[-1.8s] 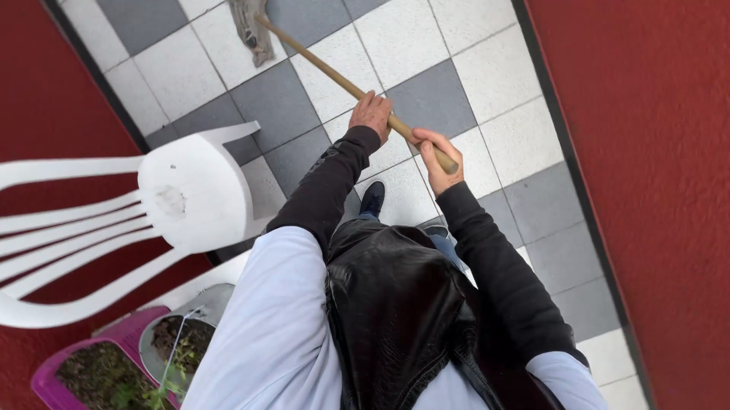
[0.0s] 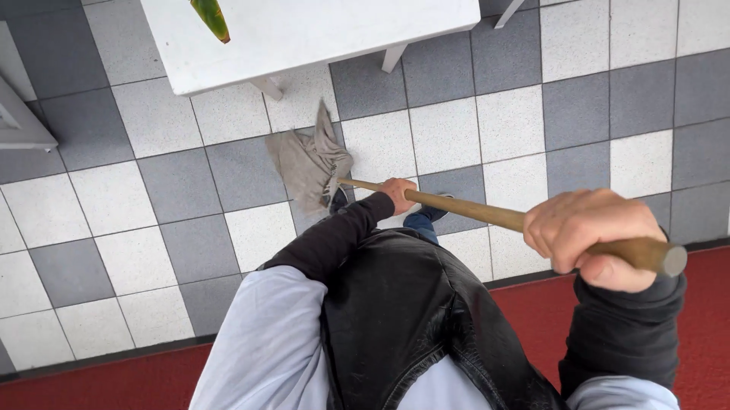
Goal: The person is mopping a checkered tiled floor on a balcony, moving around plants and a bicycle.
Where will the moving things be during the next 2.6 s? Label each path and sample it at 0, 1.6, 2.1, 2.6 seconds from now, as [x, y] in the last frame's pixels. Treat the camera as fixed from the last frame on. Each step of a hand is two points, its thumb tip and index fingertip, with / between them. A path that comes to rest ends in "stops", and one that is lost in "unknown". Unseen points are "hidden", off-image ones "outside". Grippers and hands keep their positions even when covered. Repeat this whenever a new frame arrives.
wooden-handled mop with grey cloth: [428, 199] outside outside outside
left hand: [416, 199]/[411, 201] outside outside outside

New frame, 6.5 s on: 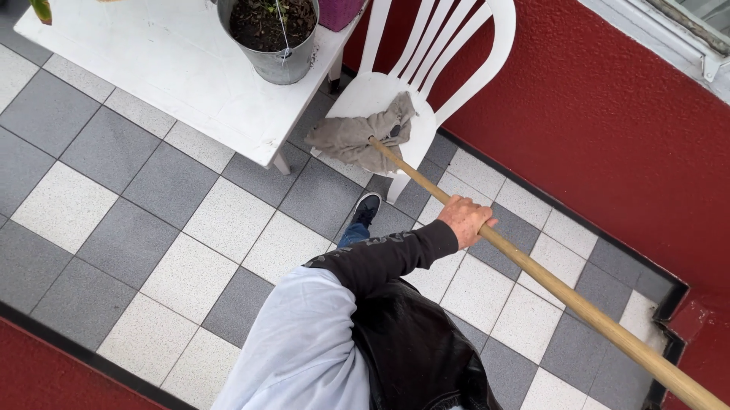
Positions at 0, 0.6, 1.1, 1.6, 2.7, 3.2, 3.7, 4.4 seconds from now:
wooden-handled mop with grey cloth: [439, 195] [409, 258] [307, 238] [266, 228] [371, 288] [283, 264] [94, 193] [244, 279]
left hand: [496, 222]/[481, 224] [474, 306]/[471, 295] [327, 239]/[322, 230] [333, 245]/[334, 242] [429, 320]/[423, 318] [341, 304]/[343, 295] [175, 227]/[176, 218] [310, 312]/[318, 310]

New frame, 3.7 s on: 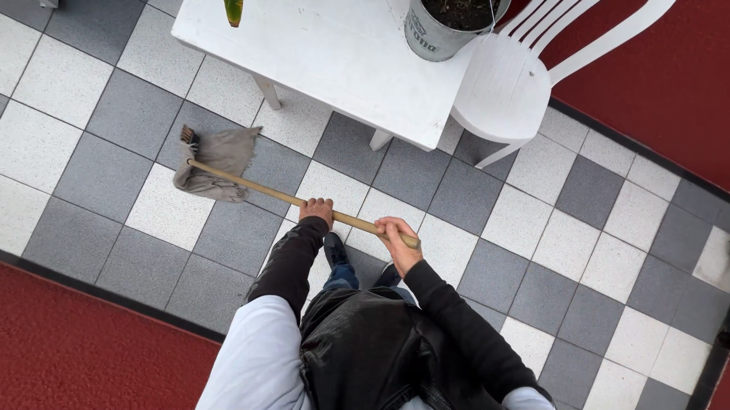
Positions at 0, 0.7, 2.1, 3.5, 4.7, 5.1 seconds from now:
wooden-handled mop with grey cloth: [279, 195] [473, 262] [212, 148] [399, 227] [430, 206] [425, 204]
left hand: [330, 217]/[328, 209] [496, 283]/[500, 281] [259, 178]/[255, 167] [667, 355]/[722, 301] [335, 229]/[334, 196] [319, 193]/[316, 167]
right hand: [387, 221]/[380, 219] [696, 367]/[667, 381] [302, 172]/[293, 175] [391, 223]/[403, 215] [674, 352]/[634, 275] [617, 334]/[615, 286]

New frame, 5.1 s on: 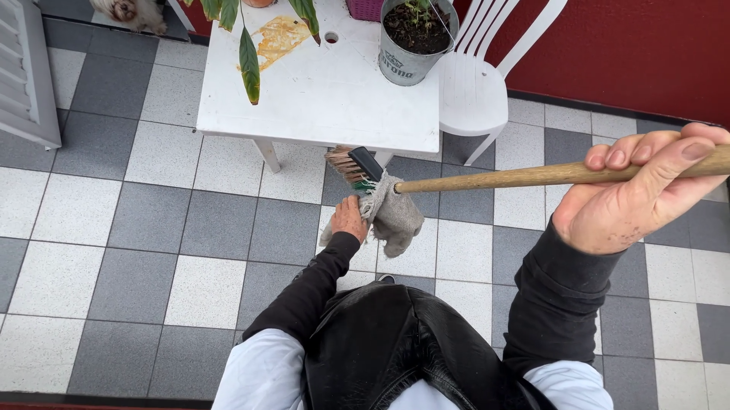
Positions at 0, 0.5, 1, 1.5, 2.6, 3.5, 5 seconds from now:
wooden-handled mop with grey cloth: [485, 180] [483, 170] [481, 175] [462, 190] [487, 237] [482, 207] [292, 214]
left hand: [364, 221]/[355, 200] [343, 197]/[344, 196] [339, 210]/[343, 201] [332, 184]/[336, 173] [360, 201]/[352, 159] [343, 189]/[352, 182] [341, 217]/[337, 210]
right hand: [710, 148]/[689, 136] [677, 140]/[665, 132] [618, 149]/[604, 144] [555, 168]/[536, 162] [691, 261]/[722, 267] [674, 159]/[584, 152] [422, 205]/[422, 207]

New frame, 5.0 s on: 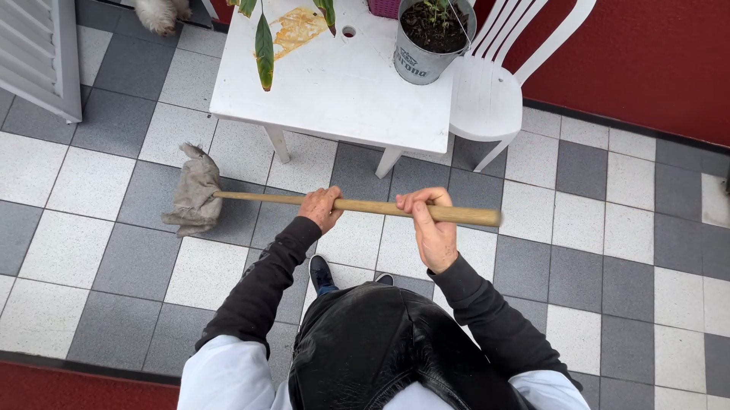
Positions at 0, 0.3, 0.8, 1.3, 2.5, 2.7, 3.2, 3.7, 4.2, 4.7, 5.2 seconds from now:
wooden-handled mop with grey cloth: [291, 199] [316, 212] [398, 226] [472, 241] [210, 195] [264, 207] [414, 251] [351, 248] [197, 189] [125, 145] [228, 169]
left hand: [341, 210]/[338, 202] [368, 226]/[360, 221] [442, 239]/[434, 242] [522, 268]/[514, 270] [262, 218]/[260, 213] [315, 230]/[317, 230] [474, 285]/[467, 286] [412, 293]/[411, 286] [261, 225]/[264, 223] [208, 178]/[206, 179] [294, 223]/[296, 221]
right hand: [417, 199]/[417, 202] [404, 216]/[398, 223] [564, 234]/[550, 257] outside/[695, 279] [297, 196]/[287, 210] [377, 217]/[364, 238] [615, 306]/[575, 330] [515, 327]/[497, 343] [286, 226]/[267, 240] [181, 163]/[171, 184] [286, 218]/[269, 239]

